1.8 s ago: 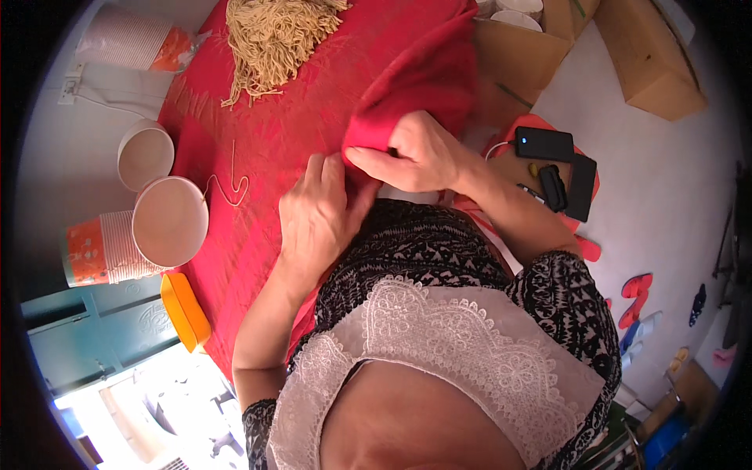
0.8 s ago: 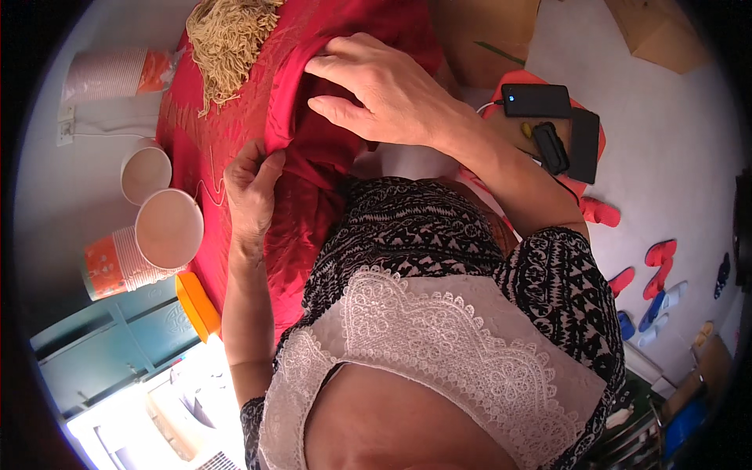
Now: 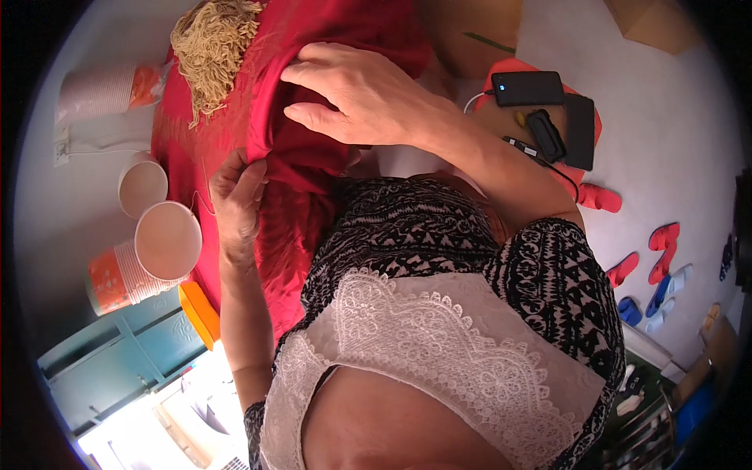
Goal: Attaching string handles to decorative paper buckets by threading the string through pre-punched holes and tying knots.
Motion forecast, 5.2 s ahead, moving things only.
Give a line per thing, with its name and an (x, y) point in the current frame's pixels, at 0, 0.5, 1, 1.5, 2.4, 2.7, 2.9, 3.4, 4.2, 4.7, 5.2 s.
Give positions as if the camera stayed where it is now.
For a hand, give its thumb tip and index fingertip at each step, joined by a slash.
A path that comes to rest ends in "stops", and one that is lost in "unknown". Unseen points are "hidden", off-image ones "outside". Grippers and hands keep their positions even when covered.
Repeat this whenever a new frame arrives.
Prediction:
orange patterned paper bucket: (168, 240) (168, 240) (168, 240) (168, 240) (170, 269) (159, 264) (153, 268) (149, 253) (118, 311) stops
single beige twine string: (203, 202) (203, 202) (203, 202) (203, 202) (185, 256) (182, 237) (168, 219) (93, 258) (94, 277) (93, 260) (122, 273)
red tablecloth: (253, 129) (249, 129) (234, 160) (188, 237) stops
left hand: (261, 163)/(265, 160) (258, 163)/(261, 161) (297, 171)/(288, 151) (218, 270)/(217, 260) (128, 290)/(113, 271) (126, 301)/(108, 269) (124, 305)/(107, 273) (133, 284)/(119, 267) (100, 308)/(106, 296) (106, 299)/(112, 299) (115, 296)/(119, 293)
right hand: (293, 116)/(296, 83) (295, 117)/(304, 93) (293, 99)/(293, 109) (178, 199)/(174, 195) (125, 244)/(128, 233) (123, 242)/(139, 228) (127, 233)/(145, 224) (83, 274)/(94, 276) (69, 287)/(76, 289) (70, 256)/(76, 260) (105, 300)/(112, 287)

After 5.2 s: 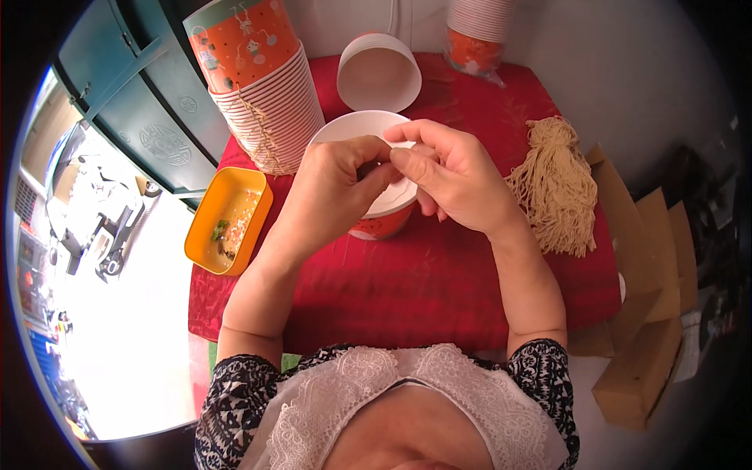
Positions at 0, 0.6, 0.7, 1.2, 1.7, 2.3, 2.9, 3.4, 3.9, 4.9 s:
orange patterned paper bucket: (378, 190) (378, 190) (378, 190) (377, 179) (380, 165) (376, 155) (378, 159) (380, 163) (357, 161) (370, 187)
single beige twine string: (395, 155) (441, 163) (452, 154) (455, 120) (436, 90) (441, 80) (443, 85) (442, 85) (377, 123) (401, 169)
left hand: (392, 167)/(390, 168) (367, 157)/(363, 152) (375, 181)/(371, 170) (354, 159)/(350, 156) (345, 144)/(350, 146) (330, 142)/(339, 141) (333, 146)/(344, 144) (337, 150)/(348, 146) (336, 158)/(337, 153) (371, 226)/(369, 216)
right hand: (396, 155)/(387, 149) (434, 134)/(429, 134) (449, 120)/(444, 122) (501, 88)/(506, 89) (451, 131)/(459, 129) (466, 132)/(475, 132) (462, 133)/(474, 136) (455, 132)/(464, 134) (423, 136)/(435, 140) (422, 215)/(429, 224)

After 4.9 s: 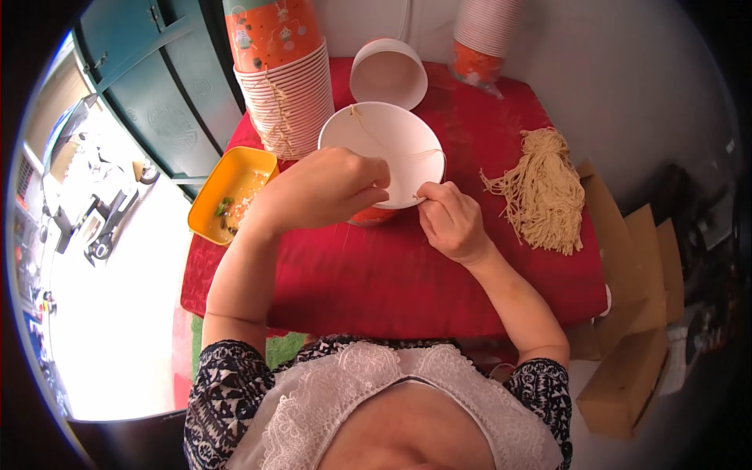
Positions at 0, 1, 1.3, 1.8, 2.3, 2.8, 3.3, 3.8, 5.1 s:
orange patterned paper bucket: (382, 162) (358, 169) (345, 171) (350, 173) (354, 183) (349, 189) (347, 183) (351, 176) (360, 175)
single beige twine string: (409, 154) (375, 181) (331, 177) (324, 194) (332, 212) (315, 225) (309, 213) (324, 202) (346, 205)
left hand: (378, 200)/(377, 192) (383, 210)/(377, 214) (376, 210)/(375, 205) (379, 226)/(379, 224) (382, 228)/(384, 225) (385, 232)/(384, 233) (379, 222)/(380, 223) (378, 214)/(378, 211) (401, 229)/(400, 216)
right hand: (424, 200)/(431, 208) (407, 219)/(412, 222) (396, 221)/(395, 219) (398, 231)/(395, 222) (401, 237)/(400, 233) (400, 239)/(399, 234) (399, 237)/(396, 229) (408, 222)/(409, 220) (397, 242)/(397, 241)

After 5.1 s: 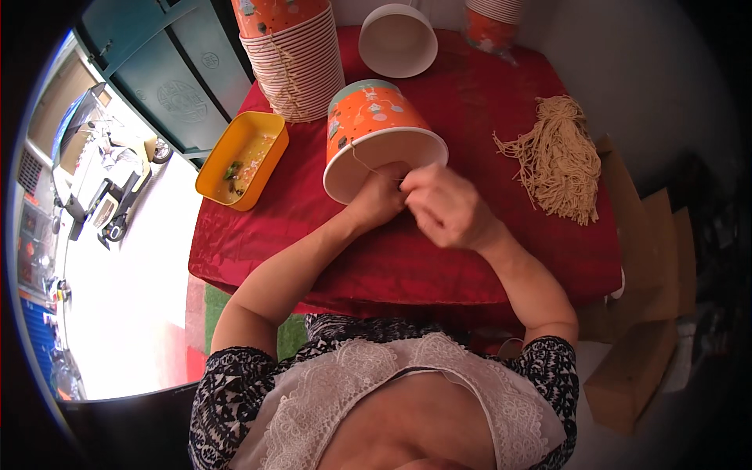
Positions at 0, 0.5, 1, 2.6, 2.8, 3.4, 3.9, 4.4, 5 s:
orange patterned paper bucket: (380, 139) (376, 138) (374, 140) (374, 135) (374, 135) (373, 135) (370, 135) (363, 137) (362, 137)
single beige twine string: (365, 167) (371, 224) (369, 225) (372, 209) (374, 209) (374, 221) (376, 217) (370, 212) (371, 210)
left hand: (421, 194)/(420, 181) (415, 186)/(411, 179) (411, 186)/(408, 183) (400, 180)/(403, 166) (397, 180)/(400, 167) (401, 178)/(401, 170) (392, 174)/(393, 170) (395, 172)/(391, 176) (400, 171)/(399, 177)
right hand: (417, 204)/(418, 202) (430, 177)/(433, 178) (424, 180)/(419, 169) (416, 172)/(410, 161) (416, 173)/(410, 161) (417, 177)/(412, 167) (416, 187)/(415, 183) stops

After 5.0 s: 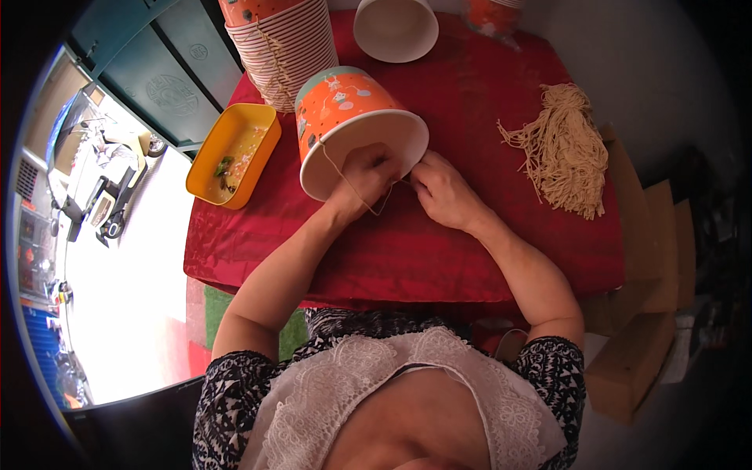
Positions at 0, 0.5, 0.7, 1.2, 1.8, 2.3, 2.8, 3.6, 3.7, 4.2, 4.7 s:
single beige twine string: (368, 207) (365, 203) (366, 206) (378, 168) (388, 156) (376, 168) (377, 171) (397, 185) (397, 189) (381, 201) (380, 199)
left hand: (398, 166)/(397, 171) (396, 163)/(394, 170) (397, 162)/(395, 170) (397, 163)/(395, 169) (399, 167)/(396, 171) (396, 163)/(396, 171) (400, 184)/(398, 177) (398, 171)/(396, 169) (397, 169)/(395, 169) (408, 167)/(406, 166) (410, 169)/(410, 169)
right hand: (419, 184)/(413, 178) (407, 197)/(407, 195) (396, 224)/(390, 210) (407, 201)/(410, 189) (420, 181)/(427, 173) (414, 185)/(414, 181) (415, 180)/(416, 180) (444, 178)/(446, 191) (445, 179)/(443, 189) (416, 175)/(423, 152) (412, 182)/(419, 144)

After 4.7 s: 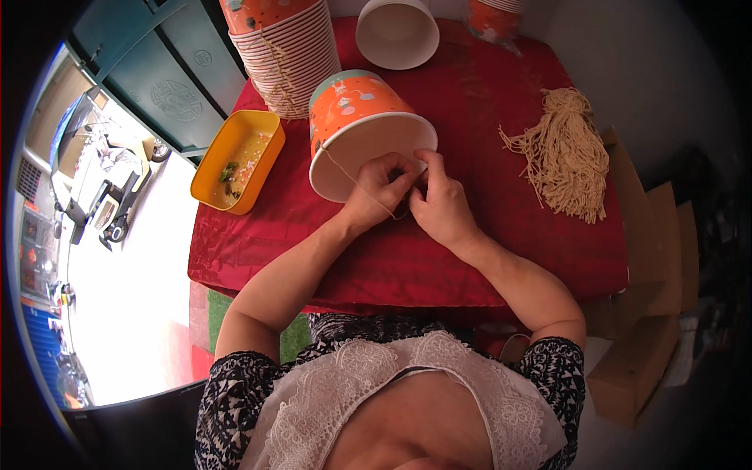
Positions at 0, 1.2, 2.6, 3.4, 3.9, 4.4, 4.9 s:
single beige twine string: (383, 207) (375, 216) (382, 200) (385, 197) (386, 181) (392, 191) (387, 185)
left hand: (413, 177)/(413, 177) (411, 167)/(409, 173) (405, 164)/(406, 170) (406, 182)/(404, 177) stops
right hand: (415, 190)/(421, 152) (412, 187)/(419, 165) (419, 171)/(420, 170) (417, 172)/(420, 169) (421, 179)/(423, 185) (418, 178)/(415, 178) (415, 177)/(416, 178)

